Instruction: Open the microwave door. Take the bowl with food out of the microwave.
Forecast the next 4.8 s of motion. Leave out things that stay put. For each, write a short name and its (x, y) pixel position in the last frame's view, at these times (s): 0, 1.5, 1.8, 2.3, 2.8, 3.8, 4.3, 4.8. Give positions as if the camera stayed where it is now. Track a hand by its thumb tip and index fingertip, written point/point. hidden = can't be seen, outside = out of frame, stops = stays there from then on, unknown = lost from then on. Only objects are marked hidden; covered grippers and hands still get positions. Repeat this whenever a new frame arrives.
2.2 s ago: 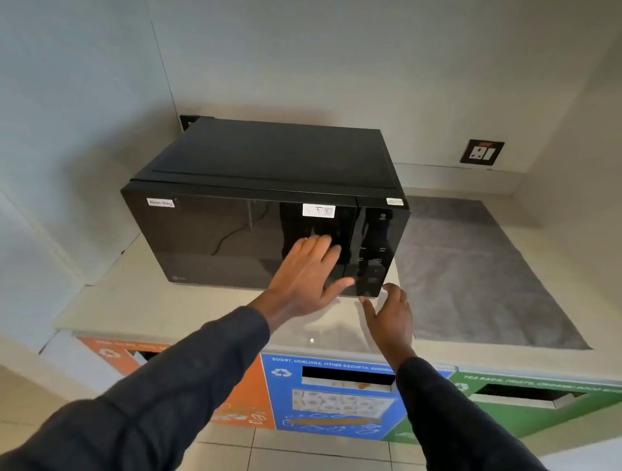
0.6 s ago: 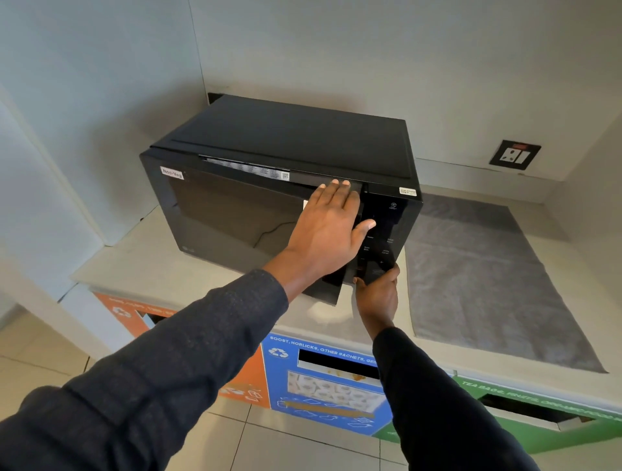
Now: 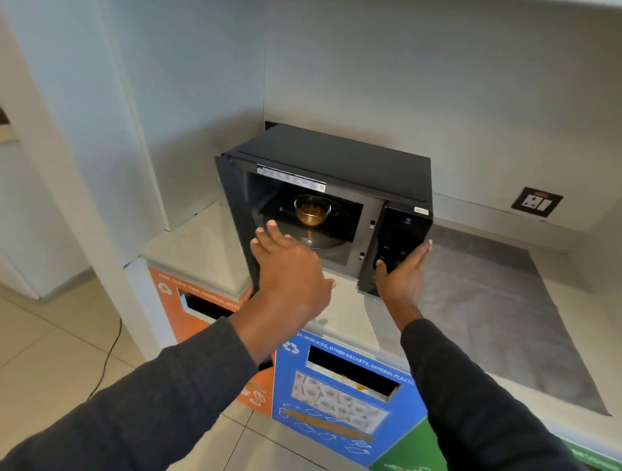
black microwave door: (243, 248) (190, 223) stops
glass bowl of orange food: (312, 211) (312, 211) (312, 211) (313, 211) (306, 216) (303, 260) (388, 310) (477, 311)
left hand: (330, 276)/(285, 227) (270, 212)/(276, 215) (283, 197)/(287, 203) (297, 204)/(302, 206) (291, 206)/(294, 208) (284, 253)/(293, 247) (374, 294)/(380, 289) (455, 297)/(466, 296)
right hand: (379, 263)/(425, 242) (327, 224)/(324, 224) (332, 208)/(327, 210) (329, 204)/(324, 205) (326, 213)/(320, 212) (323, 260)/(321, 256) (413, 321)/(417, 312) (498, 329)/(504, 321)

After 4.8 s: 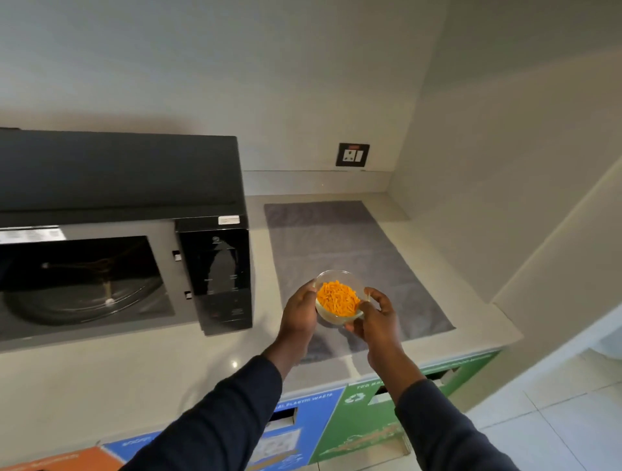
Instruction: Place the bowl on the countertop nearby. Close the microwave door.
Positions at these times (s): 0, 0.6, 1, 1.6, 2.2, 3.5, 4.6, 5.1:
black microwave door: outside outside outside outside outside outside outside (8, 311)
glass bowl of orange food: (338, 297) (352, 269) (346, 274) stops
left hand: (314, 292)/(324, 284) (336, 267)/(342, 261) (331, 277)/(339, 270) (334, 276)/(326, 278) (283, 347)/(286, 345) outside (135, 258)/(121, 205) (160, 219)/(145, 188)
right hand: (361, 308)/(363, 295) (371, 268)/(373, 262) (365, 271)/(370, 266) (371, 284)/(381, 285) (291, 346)/(286, 343) (157, 418)/(187, 373) (170, 311)/(239, 275) (168, 300)/(254, 267)

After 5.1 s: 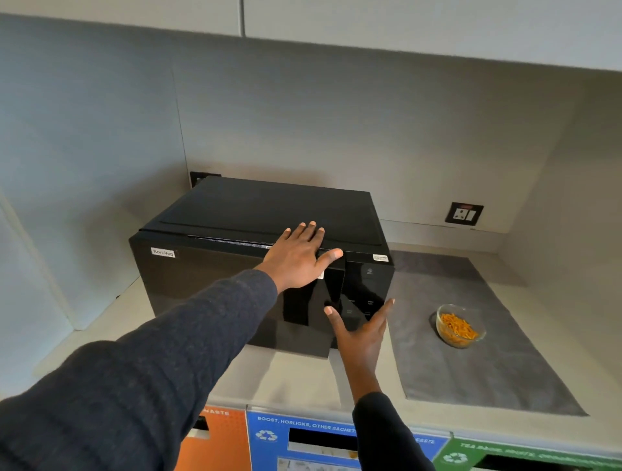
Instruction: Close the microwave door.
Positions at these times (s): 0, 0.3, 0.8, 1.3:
left hand: (337, 250)/(320, 227) (335, 245)/(319, 226) (336, 242)/(321, 226) (329, 254)/(310, 215)
right hand: (327, 309)/(385, 299) (332, 315)/(369, 303) (333, 311)/(370, 308) (339, 340)/(381, 321)

